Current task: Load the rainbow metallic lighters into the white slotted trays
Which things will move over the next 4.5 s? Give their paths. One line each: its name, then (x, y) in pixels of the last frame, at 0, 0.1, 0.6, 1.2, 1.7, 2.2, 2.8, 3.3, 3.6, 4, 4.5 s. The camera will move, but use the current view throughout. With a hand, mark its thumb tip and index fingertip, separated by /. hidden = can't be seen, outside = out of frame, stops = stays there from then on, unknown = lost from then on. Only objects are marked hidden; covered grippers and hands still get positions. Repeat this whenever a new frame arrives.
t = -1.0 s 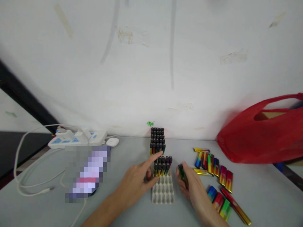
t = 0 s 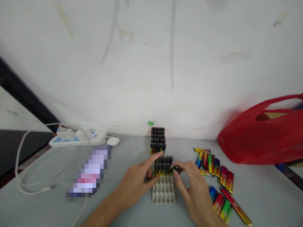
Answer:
gold rainbow metallic lighter: (203, 150) (203, 150) (203, 150) (196, 150) (182, 189) (185, 191) (187, 164) (186, 173) (186, 177) (183, 179) (180, 181)
left hand: (157, 177)/(161, 154) (157, 177)/(161, 154) (157, 177)/(162, 154) (157, 178)/(162, 154) (157, 178)/(162, 154) (157, 178)/(161, 153) (157, 178)/(158, 161) (158, 207)/(157, 161) (158, 209)/(156, 165) (161, 203)/(157, 163) (160, 202)/(157, 161)
right hand: (176, 173)/(172, 168) (175, 173)/(171, 168) (185, 166)/(184, 162) (186, 161)/(189, 149) (184, 165)/(182, 165) (180, 201)/(181, 191) (179, 163)/(182, 171) (184, 157)/(181, 179) (183, 158)/(183, 181) (179, 164)/(183, 189) (176, 166)/(180, 191)

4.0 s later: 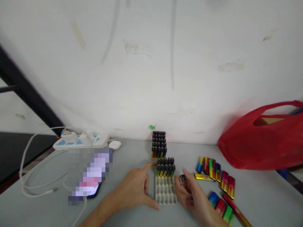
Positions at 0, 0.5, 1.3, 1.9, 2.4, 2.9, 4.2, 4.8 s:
gold rainbow metallic lighter: (184, 182) (181, 185) (181, 184) (180, 184) (179, 186) (179, 187) (164, 183) (159, 177)
right hand: (180, 168)/(184, 193) (177, 170)/(181, 195) (177, 169)/(180, 195) (176, 170)/(178, 195) unknown

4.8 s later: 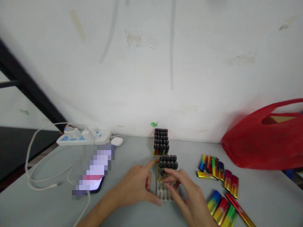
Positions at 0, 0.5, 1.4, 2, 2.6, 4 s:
gold rainbow metallic lighter: (206, 175) (199, 176) (188, 176) (188, 172) (189, 170) (186, 182)
right hand: (168, 186)/(165, 172) (188, 173)/(186, 173) (191, 177)/(183, 170) (190, 175)/(185, 168) (179, 167)/(178, 169) (185, 170)/(184, 195)

